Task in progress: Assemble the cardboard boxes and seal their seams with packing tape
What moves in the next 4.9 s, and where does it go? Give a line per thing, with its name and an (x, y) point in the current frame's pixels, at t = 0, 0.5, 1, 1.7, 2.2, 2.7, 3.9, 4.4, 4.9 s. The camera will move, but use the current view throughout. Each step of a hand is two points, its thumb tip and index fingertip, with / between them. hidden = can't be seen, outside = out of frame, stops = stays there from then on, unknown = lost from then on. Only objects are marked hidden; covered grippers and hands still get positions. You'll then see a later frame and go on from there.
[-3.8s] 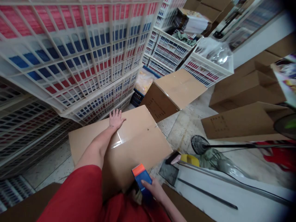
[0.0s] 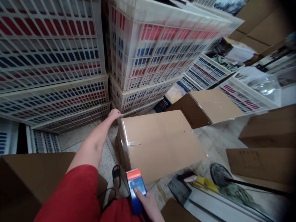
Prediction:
blue and orange tape dispenser: (136, 189) (134, 185) (134, 185) (141, 207) (141, 208) (144, 212) (162, 161) stops
left hand: (122, 116)/(120, 116) (123, 118)/(120, 118) (131, 126)/(132, 119) (145, 153)/(147, 143) (145, 153)/(148, 144) (145, 154)/(147, 145) (132, 163)/(124, 157) unknown
right hand: (135, 189)/(134, 192) (133, 181)/(132, 188) (133, 180)/(133, 188) (141, 209)/(140, 209) (139, 206)/(141, 215) (141, 210)/(150, 220) (157, 164)/(164, 166) stops

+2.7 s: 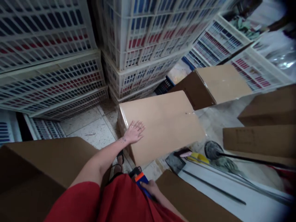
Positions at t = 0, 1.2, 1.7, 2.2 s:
blue and orange tape dispenser: (142, 183) (160, 141) stops
left hand: (143, 136)/(145, 127) (131, 144)/(123, 139) unknown
right hand: (140, 181)/(148, 188) (155, 144)/(162, 145) stops

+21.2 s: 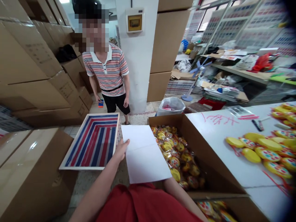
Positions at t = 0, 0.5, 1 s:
white paper sheets: (143, 153) (138, 150) (120, 155)
left hand: (131, 139)/(130, 137) (128, 145)/(129, 138) (116, 149)/(114, 142)

